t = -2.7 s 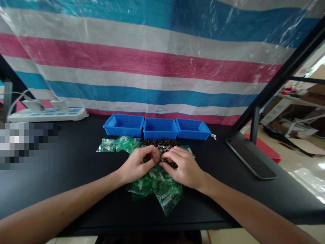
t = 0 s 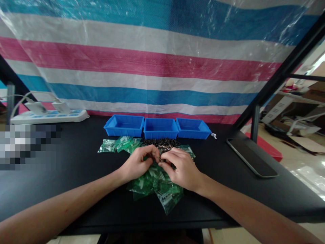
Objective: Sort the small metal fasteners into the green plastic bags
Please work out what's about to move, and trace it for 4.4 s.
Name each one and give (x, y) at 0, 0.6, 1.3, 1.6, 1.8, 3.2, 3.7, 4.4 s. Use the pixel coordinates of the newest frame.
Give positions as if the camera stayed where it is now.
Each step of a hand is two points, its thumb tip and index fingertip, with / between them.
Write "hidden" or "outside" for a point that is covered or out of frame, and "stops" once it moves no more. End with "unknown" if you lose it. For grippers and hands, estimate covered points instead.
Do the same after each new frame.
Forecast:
left hand: (150, 161)/(159, 160) (159, 160)/(160, 160) (158, 155)/(158, 154) (158, 159)/(160, 158) (157, 156)/(158, 158) (157, 156)/(159, 158) stops
right hand: (160, 163)/(162, 163) (163, 161)/(162, 159) (165, 159)/(163, 157) (164, 159)/(163, 156) (163, 160)/(162, 157) (165, 160)/(166, 160) stops

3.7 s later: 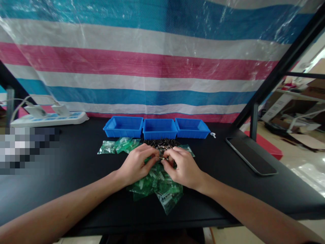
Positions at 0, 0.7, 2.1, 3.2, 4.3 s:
left hand: (157, 157)/(159, 158) (158, 158)/(160, 160) (158, 159)/(159, 160) (155, 154)/(157, 154) (149, 154)/(149, 154)
right hand: (164, 161)/(165, 161) (165, 160)/(166, 162) (164, 159)/(165, 161) (166, 157)/(166, 156) (193, 128)/(194, 128)

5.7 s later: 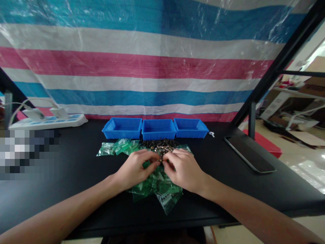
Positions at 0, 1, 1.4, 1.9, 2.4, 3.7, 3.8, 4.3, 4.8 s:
left hand: (157, 162)/(160, 161) (156, 161)/(158, 164) (157, 164)/(160, 165) (158, 161)/(156, 167) stops

